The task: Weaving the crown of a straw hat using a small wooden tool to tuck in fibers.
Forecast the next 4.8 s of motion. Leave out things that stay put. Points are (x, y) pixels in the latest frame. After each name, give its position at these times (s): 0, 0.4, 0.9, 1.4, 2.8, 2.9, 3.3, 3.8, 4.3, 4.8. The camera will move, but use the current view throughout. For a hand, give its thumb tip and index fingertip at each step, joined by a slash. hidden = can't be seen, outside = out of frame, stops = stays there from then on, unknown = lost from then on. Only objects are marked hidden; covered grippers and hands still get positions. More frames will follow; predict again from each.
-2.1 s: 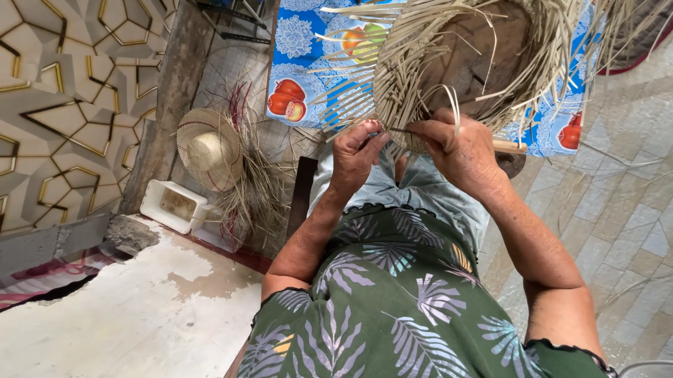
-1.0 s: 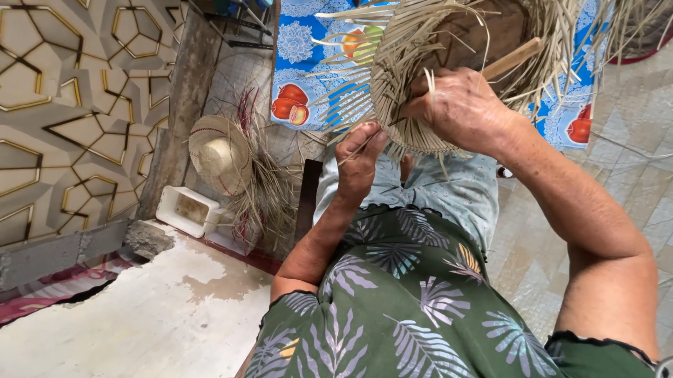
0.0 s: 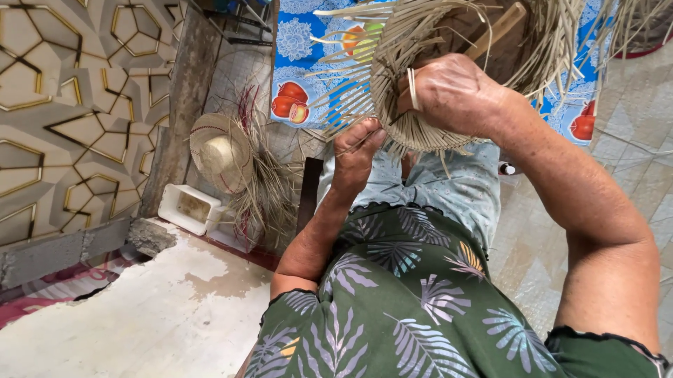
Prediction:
wooden-handled weaving tool: (486, 41) (476, 37) (481, 39) (477, 41) (487, 35) (487, 35) (513, 53) (504, 71) (508, 72) (509, 77)
left hand: (385, 133)/(384, 123) (385, 133)/(382, 121) (377, 148)/(384, 139) (390, 156)/(387, 152) (390, 135)/(386, 143) (387, 134)/(385, 139) (385, 135)/(382, 134) (383, 132)/(381, 134) (385, 132)/(383, 136) (384, 133)/(381, 140)
right hand: (420, 102)/(418, 111) (409, 105)/(419, 112) (411, 108)/(420, 114) (417, 108)/(416, 114) (429, 101)/(395, 121) (431, 101)/(393, 123) (422, 100)/(417, 104) (419, 114)/(398, 106) stops

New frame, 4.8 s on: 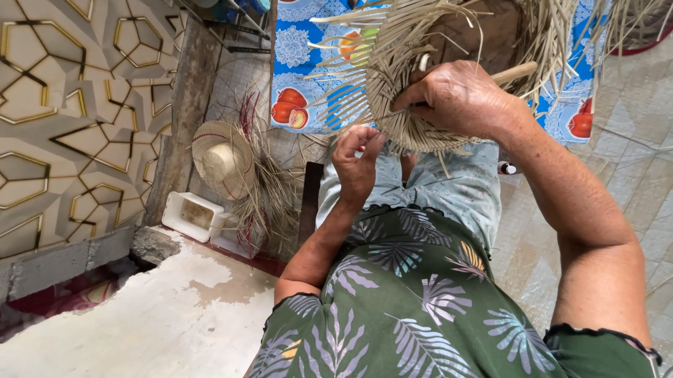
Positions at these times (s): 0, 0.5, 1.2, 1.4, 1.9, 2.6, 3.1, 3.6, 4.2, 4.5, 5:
wooden-handled weaving tool: (504, 77) (493, 112) (478, 110) (496, 93) (505, 88) (513, 105) (508, 106) (486, 118) (504, 83) (495, 65) (484, 54)
left hand: (381, 135)/(379, 142) (372, 118)/(373, 111) (380, 125)/(377, 139) (379, 125)/(371, 138) (381, 134)/(372, 145) (381, 132)/(373, 145) (386, 139)/(379, 141) (395, 142)/(382, 134) (383, 133)/(376, 124) stops
right hand: (414, 112)/(397, 107) (409, 129)/(406, 125) (401, 113)/(402, 117) (418, 87)/(414, 87) (431, 83)/(429, 76) (416, 124)/(410, 120) (414, 121)/(410, 121) (387, 143)/(386, 149) (413, 115)/(396, 120) stops

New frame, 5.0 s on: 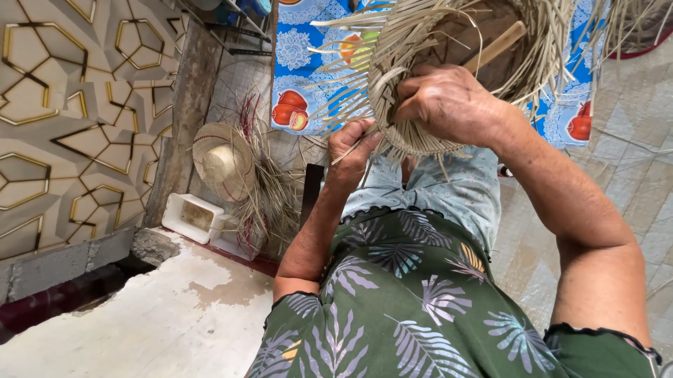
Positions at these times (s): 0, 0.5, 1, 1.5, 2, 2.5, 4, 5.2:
wooden-handled weaving tool: (485, 56) (478, 56) (479, 58) (481, 57) (484, 55) (487, 53) (495, 70) (493, 89)
left hand: (379, 134)/(376, 124) (385, 144)/(374, 119) (377, 149)/(378, 145) (382, 140)/(378, 144) (383, 133)/(377, 142) (385, 134)/(381, 144) (378, 139)/(377, 138) (376, 117)/(369, 108)

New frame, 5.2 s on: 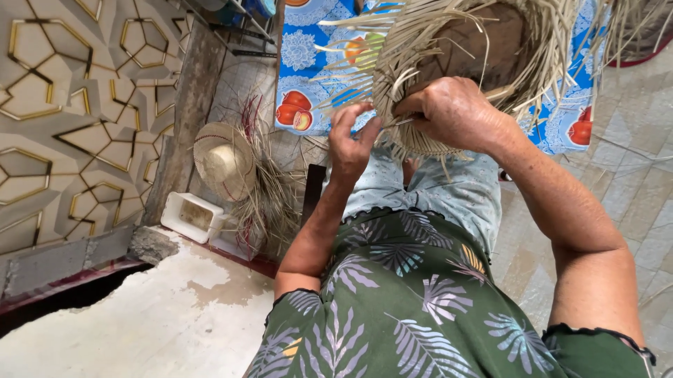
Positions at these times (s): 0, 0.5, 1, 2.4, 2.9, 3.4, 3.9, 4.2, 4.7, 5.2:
wooden-handled weaving tool: (494, 92) (479, 100) (518, 77) (503, 89) (497, 93) (507, 96) (497, 98) (476, 108) (460, 131) (506, 70)
left hand: (380, 118)/(373, 110) (387, 122)/(375, 142) (390, 127)/(362, 141) (386, 133)/(380, 137) (385, 132)/(378, 140) (385, 132)/(379, 142) (389, 133)/(381, 141) (383, 134)/(380, 141) (382, 127)/(384, 140) (387, 133)/(385, 133)
right hand: (412, 123)/(402, 114) (400, 131)/(405, 120) (437, 77)/(442, 75) (405, 118)/(411, 118) (398, 121)/(401, 123) (409, 118)/(415, 119) (404, 119)/(416, 124) (374, 136)/(384, 141) (354, 133)/(355, 136) (408, 114)/(404, 112)

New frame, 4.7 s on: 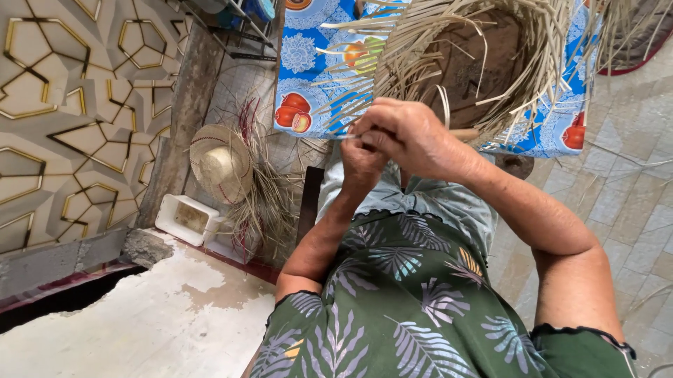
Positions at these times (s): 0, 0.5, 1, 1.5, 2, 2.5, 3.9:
wooden-handled weaving tool: (461, 134) (505, 75) (496, 74) (488, 59) (477, 57) (477, 58) (485, 56)
left hand: (383, 129)/(384, 143) (387, 135)/(386, 135) (382, 135)/(382, 126) (379, 134)/(378, 124) (383, 135)/(384, 122) (372, 153)/(373, 147) (383, 138)/(377, 148)
right hand: (356, 134)/(357, 137) (408, 117)/(405, 116) (408, 110)/(416, 118) (405, 113)/(404, 116) (397, 121)/(404, 120) (404, 117)/(393, 121) (417, 110)/(391, 124)

